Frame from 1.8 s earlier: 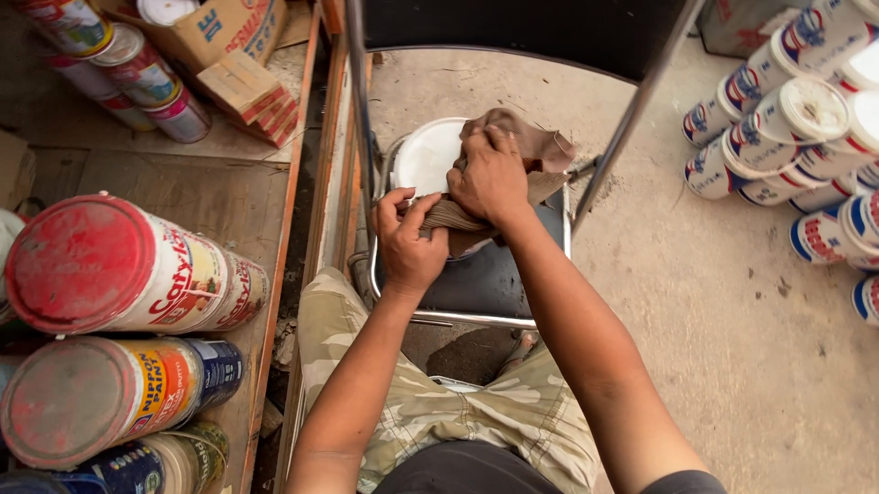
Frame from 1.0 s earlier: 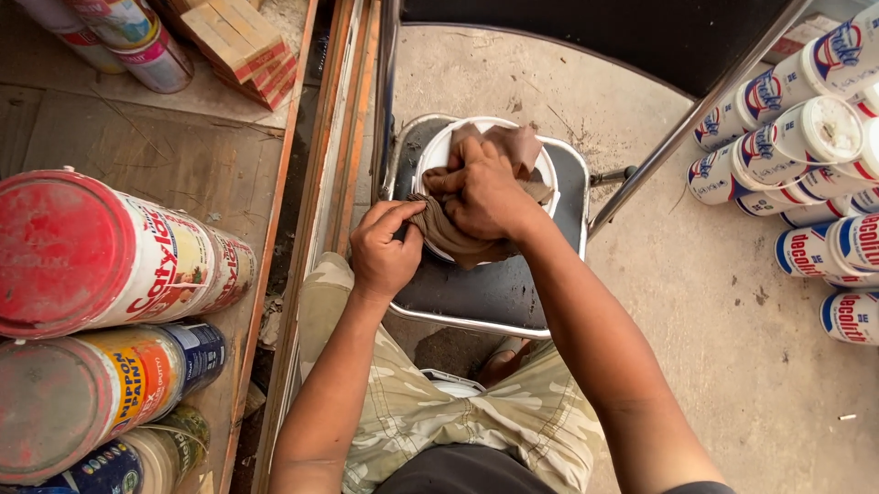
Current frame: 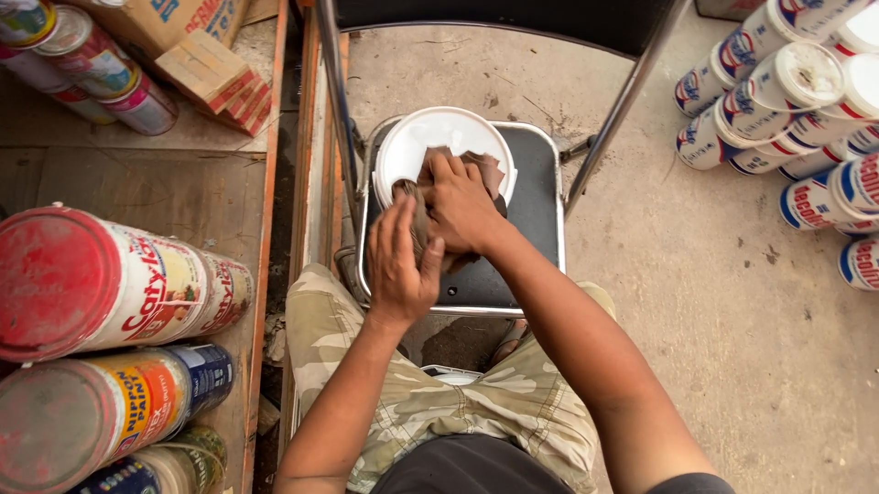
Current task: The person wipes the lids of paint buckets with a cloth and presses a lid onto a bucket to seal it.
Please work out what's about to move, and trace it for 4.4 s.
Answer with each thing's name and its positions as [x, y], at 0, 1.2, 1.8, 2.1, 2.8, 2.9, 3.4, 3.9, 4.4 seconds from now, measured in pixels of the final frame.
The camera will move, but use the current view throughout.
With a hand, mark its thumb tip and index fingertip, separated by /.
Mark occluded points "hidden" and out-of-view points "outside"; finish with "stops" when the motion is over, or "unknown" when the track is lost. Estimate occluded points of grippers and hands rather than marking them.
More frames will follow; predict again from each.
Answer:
brown cloth: [446, 203] [502, 244] [472, 257] [463, 272] [452, 256] [457, 259] [447, 214] [433, 193] [441, 190]
left hand: [439, 240]/[414, 196] [495, 291]/[467, 249] [457, 244]/[440, 246] [441, 250]/[432, 251] [427, 250]/[396, 225] [434, 263]/[399, 238] [481, 249]/[468, 218] [490, 247]/[461, 197] [449, 245]/[433, 206]
right hand: [418, 214]/[422, 212] [514, 236]/[489, 221] [512, 274]/[519, 277] [593, 252]/[592, 237] [471, 313]/[457, 284] [495, 283]/[491, 275] [504, 188]/[508, 175] [469, 160]/[480, 143] [389, 152]/[394, 153]

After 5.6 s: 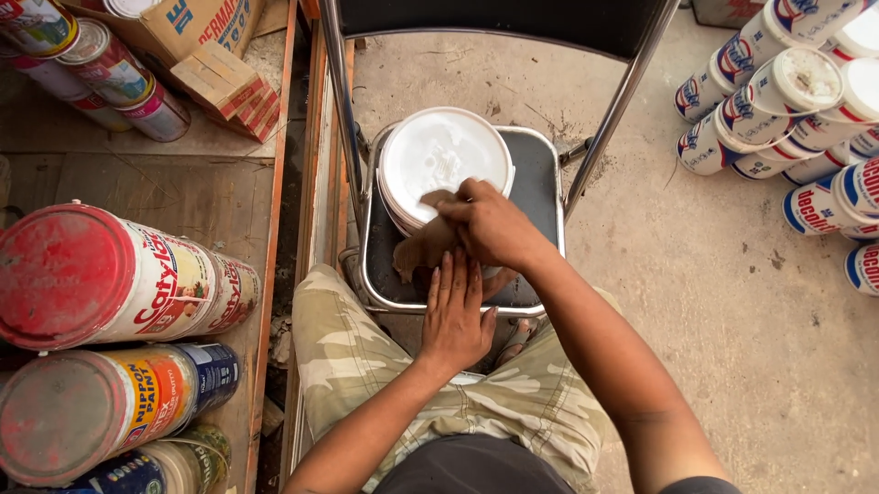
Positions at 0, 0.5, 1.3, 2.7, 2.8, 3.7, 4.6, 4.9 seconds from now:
brown cloth: [446, 247] [494, 229] [470, 264] [492, 288] [486, 287] [485, 217] [488, 231] [516, 252]
left hand: [495, 309]/[478, 260] [511, 297]/[478, 245] [471, 186]/[493, 188] [496, 230]/[500, 195] [485, 231]/[488, 194] [460, 231]/[493, 218] [538, 280]/[535, 268] [561, 294]/[560, 282]
right hand: [458, 223]/[435, 209] [492, 186]/[486, 190] [525, 261]/[534, 209] [493, 319]/[507, 205] [487, 321]/[487, 240] [450, 168]/[465, 151] [461, 232]/[451, 225] [481, 239]/[484, 237]

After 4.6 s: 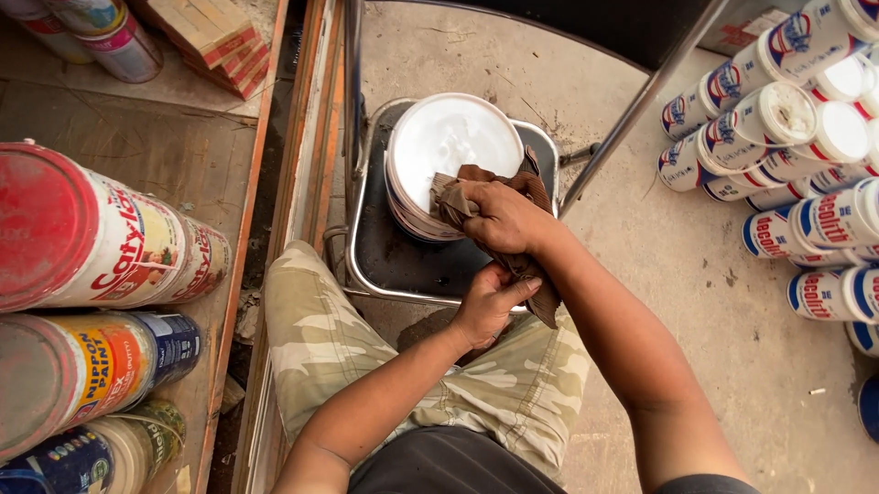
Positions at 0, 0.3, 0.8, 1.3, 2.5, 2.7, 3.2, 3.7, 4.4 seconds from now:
brown cloth: [497, 226] [527, 252] [463, 208] [488, 184] [488, 200] [479, 172] [501, 240] [486, 196] [511, 215]
left hand: [541, 282]/[538, 269] [566, 298]/[564, 286] [491, 256]/[481, 248] [497, 240]/[485, 194] [484, 254]/[474, 226] [480, 246]/[473, 220] [506, 305]/[510, 283] [493, 281]/[491, 262] [503, 300]/[507, 281]
right hand: [472, 225]/[462, 217] [495, 235]/[497, 233] [401, 182]/[411, 146] [454, 138]/[486, 119] [457, 160]/[480, 158] [440, 137]/[462, 118] [467, 230]/[465, 221] [437, 170]/[433, 159] [487, 161]/[492, 154]

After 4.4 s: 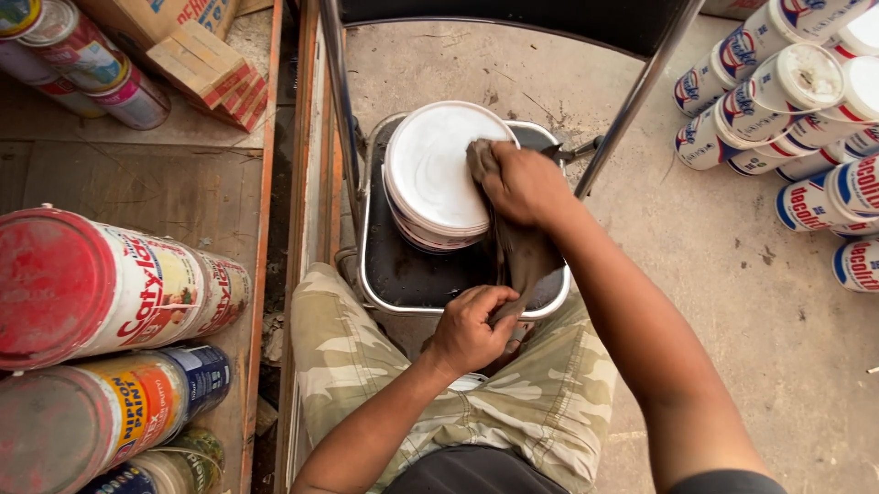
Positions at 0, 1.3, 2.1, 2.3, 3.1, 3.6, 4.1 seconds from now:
brown cloth: [515, 226] [456, 250] [475, 195] [470, 160] [478, 200] [456, 212] [500, 259]
left hand: [513, 313]/[515, 295] [420, 243]/[405, 215] [525, 191]/[514, 175] [506, 146]/[497, 135] [511, 166]/[502, 167] [445, 193]/[419, 192] [502, 234]/[487, 218]
right hand: [486, 174]/[491, 165] [490, 253]/[496, 247] [517, 273]/[514, 278] [534, 283]/[530, 284] [530, 198]/[559, 163] [481, 197]/[505, 161] [510, 215]/[518, 222]

